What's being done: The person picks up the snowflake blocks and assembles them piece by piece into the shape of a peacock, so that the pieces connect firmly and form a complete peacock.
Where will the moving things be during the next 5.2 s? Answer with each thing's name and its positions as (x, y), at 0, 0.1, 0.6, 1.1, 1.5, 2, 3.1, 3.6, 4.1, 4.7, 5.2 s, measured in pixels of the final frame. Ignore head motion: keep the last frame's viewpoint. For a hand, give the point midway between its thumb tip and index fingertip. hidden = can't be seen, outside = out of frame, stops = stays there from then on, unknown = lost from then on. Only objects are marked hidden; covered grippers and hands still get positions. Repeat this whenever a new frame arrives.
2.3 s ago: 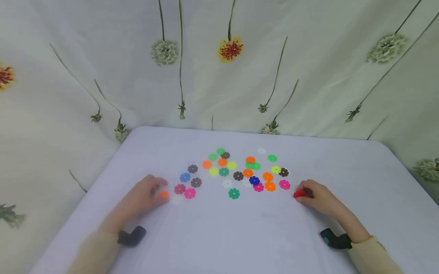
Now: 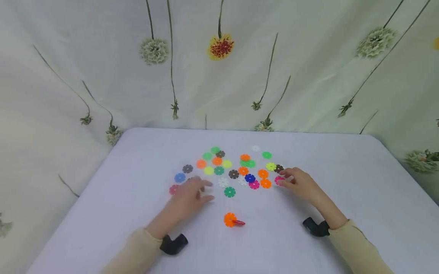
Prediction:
orange snowflake block: (230, 220) (230, 220) (230, 220) (231, 226) (236, 210) (239, 215) (240, 212) (234, 206) stops
red snowflake block: (239, 222) (239, 222) (239, 222) (240, 223) (240, 200) (242, 203) (240, 199) (227, 198) stops
pink snowflake block: (279, 180) (279, 180) (281, 180) (279, 190) (257, 203) (251, 207) (247, 203) (233, 194) stops
orange snowflake block: (265, 183) (265, 183) (265, 183) (265, 183) (265, 183) (265, 183) (265, 183) (265, 183) (245, 199) (243, 199) (241, 200)
left hand: (207, 198) (186, 189) (187, 189) (221, 221) (226, 207) (230, 211) (228, 209) (224, 206) stops
right hand: (268, 181) (269, 179) (270, 181) (272, 188) (250, 203) (243, 211) (241, 203) (254, 185) (238, 202) (236, 201) (230, 204)

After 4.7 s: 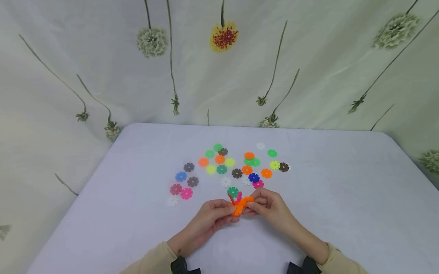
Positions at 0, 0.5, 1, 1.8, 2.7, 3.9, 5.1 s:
orange snowflake block: (237, 210) (236, 210) (237, 204) (235, 204) (231, 197) (231, 195) (234, 198)
red snowflake block: (231, 199) (231, 199) (227, 200) (226, 199) (220, 197) (220, 194) (223, 196)
pink snowflake block: (239, 197) (238, 197) (233, 194) (231, 194) (223, 189) (223, 187) (228, 188)
orange snowflake block: (247, 201) (244, 202) (242, 194) (239, 193) (231, 188) (231, 184) (236, 187)
dark blue snowflake block: (254, 177) (254, 177) (254, 177) (245, 198) (238, 194) (238, 187) (242, 193)
white snowflake block: (246, 180) (246, 180) (246, 180) (246, 180) (247, 181) (242, 196) hidden
left hand: (226, 207) (226, 208) (228, 206) (226, 204) (221, 199) (222, 195) (225, 200)
right hand: (239, 204) (233, 207) (248, 179) (237, 201) (242, 178) (234, 198) (270, 164)

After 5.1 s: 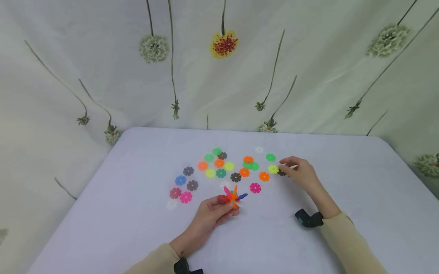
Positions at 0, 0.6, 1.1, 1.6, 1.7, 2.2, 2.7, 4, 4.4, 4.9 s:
brown snowflake block: (282, 171) (289, 178) (250, 201) (249, 201) (250, 203) (246, 207) (246, 209) (247, 208) (246, 209) (244, 213)
white snowflake block: hidden (284, 170) (284, 170) (284, 170) (284, 170) (284, 170) hidden (251, 196) (249, 196) (250, 201)
right hand: (269, 167) (279, 178) (244, 204) (242, 205) (242, 207) (238, 210) unknown

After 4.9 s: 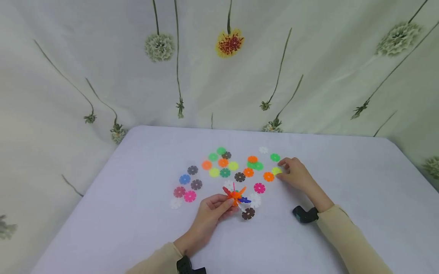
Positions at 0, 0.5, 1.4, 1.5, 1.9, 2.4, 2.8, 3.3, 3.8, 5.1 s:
orange snowflake block: (235, 199) (238, 204) stops
red snowflake block: (227, 191) (232, 195) (231, 196) (230, 197) (232, 195) (234, 197) (235, 197) (238, 199) (237, 199) (235, 196)
pink snowflake block: (234, 186) (240, 192) (240, 194) (239, 194) (240, 192) (243, 195) (243, 196) (245, 199) (245, 199) (242, 196)
orange snowflake block: (242, 191) (247, 197) (247, 198) (247, 199) (246, 199) (249, 202) (249, 202) (251, 207) (250, 207) (248, 203)
dark blue snowflake block: (245, 200) (247, 207) (247, 209) (247, 209) (248, 208) (249, 212) (249, 212) (249, 217) (249, 216) (246, 212)
white snowflake block: (241, 209) (243, 214) (244, 217) (243, 218) (244, 216) (245, 220) (245, 219) (244, 222) (244, 222) (243, 218)
brown snowflake block: (248, 213) (248, 223) (252, 229) stops
white snowflake block: (254, 201) (256, 210) (256, 211) (255, 212) (257, 211) (259, 215) (259, 216) (258, 222) (258, 221) (257, 217)
yellow snowflake block: (276, 171) (259, 187) (252, 191) (250, 192) (254, 194) (258, 198) (257, 198) (260, 204) (259, 203) (256, 200)
green snowflake block: (259, 166) (259, 166) (259, 166) (259, 166) (259, 166) (258, 164) (260, 177) (249, 187) stops
left hand: (225, 201) (228, 204) stops
right hand: (269, 171) (253, 183) (245, 191) (244, 191) (255, 176) (249, 165) (251, 173) (241, 184) stops

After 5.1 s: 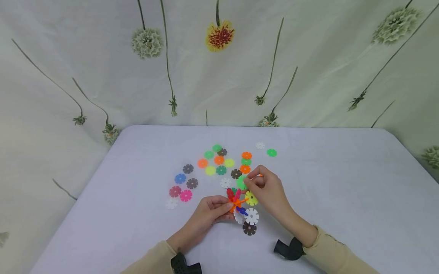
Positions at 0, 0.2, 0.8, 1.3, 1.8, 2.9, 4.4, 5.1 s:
orange snowflake block: (236, 205) (236, 205) (235, 207) (237, 206) (238, 207) (238, 210) (229, 196) (225, 193)
red snowflake block: (230, 195) (230, 195) (230, 197) (232, 196) (236, 197) (238, 198) (223, 189) (216, 192)
pink snowflake block: (238, 194) (238, 195) (236, 197) (240, 197) (243, 200) (245, 203) (230, 186) (221, 186)
orange snowflake block: (244, 201) (244, 202) (243, 203) (247, 204) (248, 208) (247, 214) (238, 191) (230, 186)
dark blue snowflake block: (241, 211) (241, 212) (241, 214) (244, 214) (242, 216) (240, 220) (239, 201) (235, 194)
white snowflake block: (239, 217) (238, 218) (237, 219) (239, 220) (236, 221) (232, 223) (235, 208) (236, 201)
brown snowflake block: (249, 228) (249, 228) (249, 228) (249, 228) (249, 228) (249, 228) (249, 228) (250, 201)
white snowflake block: (252, 216) (251, 217) (251, 220) (252, 221) (249, 224) (245, 231) (248, 202) (244, 191)
yellow snowflake block: (251, 198) (251, 199) (249, 203) (254, 202) (256, 208) (256, 215) (243, 185) (232, 178)
green snowflake block: (242, 183) (242, 182) (239, 188) (243, 189) (248, 193) (252, 199) (230, 179) (218, 177)
orange snowflake block: (246, 155) (246, 155) (246, 155) (246, 155) (246, 157) (241, 185) (217, 182) (209, 187)
right hand: (237, 180) (237, 181) (231, 185) (243, 162) (239, 156) (232, 181) (240, 197) (243, 202)

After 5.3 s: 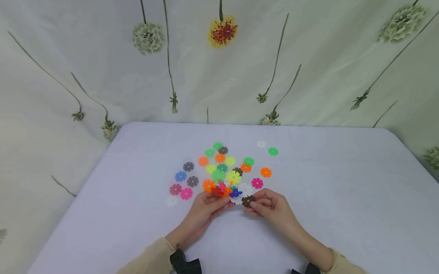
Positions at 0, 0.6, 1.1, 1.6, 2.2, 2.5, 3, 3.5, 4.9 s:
dark blue snowflake block: (236, 193) (239, 194) (237, 192) (233, 186) stops
white snowflake block: (237, 200) (239, 202) (239, 200) (234, 194) stops
brown snowflake block: (248, 201) (247, 203) (248, 200) (244, 196) (242, 193) (244, 195) (245, 197) (244, 198) (243, 194)
white snowflake block: (246, 190) (248, 191) (246, 187) (242, 181) (239, 180) (241, 182) (243, 183) (242, 183) (240, 181)
yellow snowflake block: (234, 177) (237, 180) (232, 178) (227, 171) (224, 172) (226, 173) (229, 175) (229, 176) (226, 173)
orange snowflake block: (209, 186) (210, 190) (210, 194) (206, 188) stops
pink snowflake block: (257, 183) (257, 183) (257, 183) (257, 183) (261, 191) (257, 198) (256, 198) stops
orange snowflake block: (266, 172) (266, 172) (266, 172) (266, 172) (266, 172) (266, 172) (266, 172) (266, 172) (257, 188)
right hand: (242, 203) (240, 204) (241, 201) (247, 183) (251, 191) (248, 192) (247, 194) (245, 197) (249, 182)

